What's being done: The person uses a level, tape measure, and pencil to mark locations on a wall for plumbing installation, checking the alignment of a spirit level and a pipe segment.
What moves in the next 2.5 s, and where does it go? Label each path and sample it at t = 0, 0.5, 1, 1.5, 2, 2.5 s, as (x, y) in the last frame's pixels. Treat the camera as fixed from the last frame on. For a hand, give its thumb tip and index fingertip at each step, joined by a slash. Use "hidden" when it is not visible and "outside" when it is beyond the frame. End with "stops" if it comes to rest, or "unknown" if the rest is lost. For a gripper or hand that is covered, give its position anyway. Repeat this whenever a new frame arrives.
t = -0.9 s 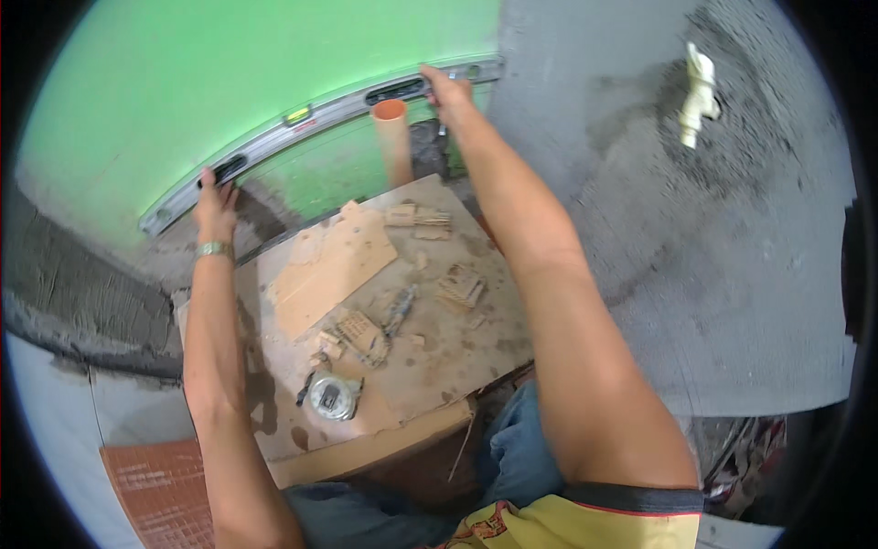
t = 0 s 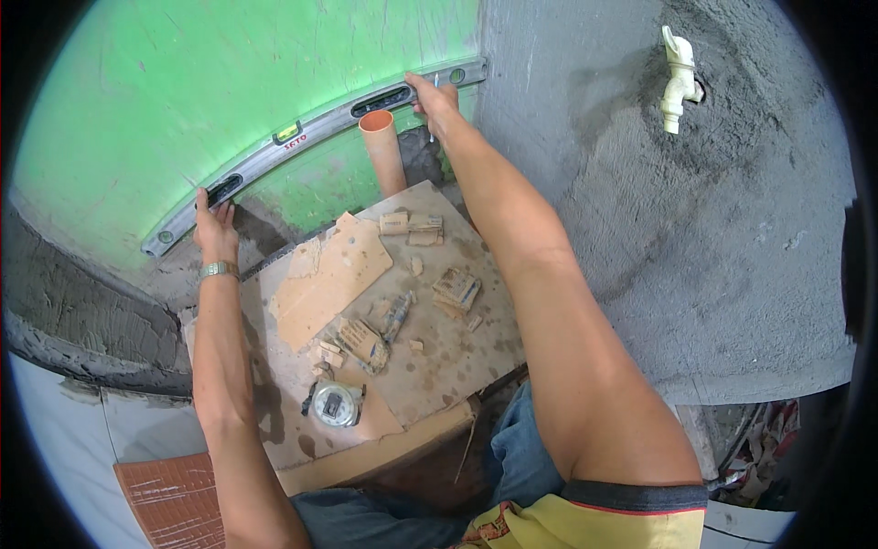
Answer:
thin marking pencil: (432, 133) (427, 134) (438, 124) (443, 115) (449, 113) (433, 118)
left hand: (201, 191)/(208, 198) (199, 194)/(206, 202) (206, 187)/(214, 197) (205, 190)/(212, 202) (209, 187)/(214, 202) (219, 184)/(214, 203)

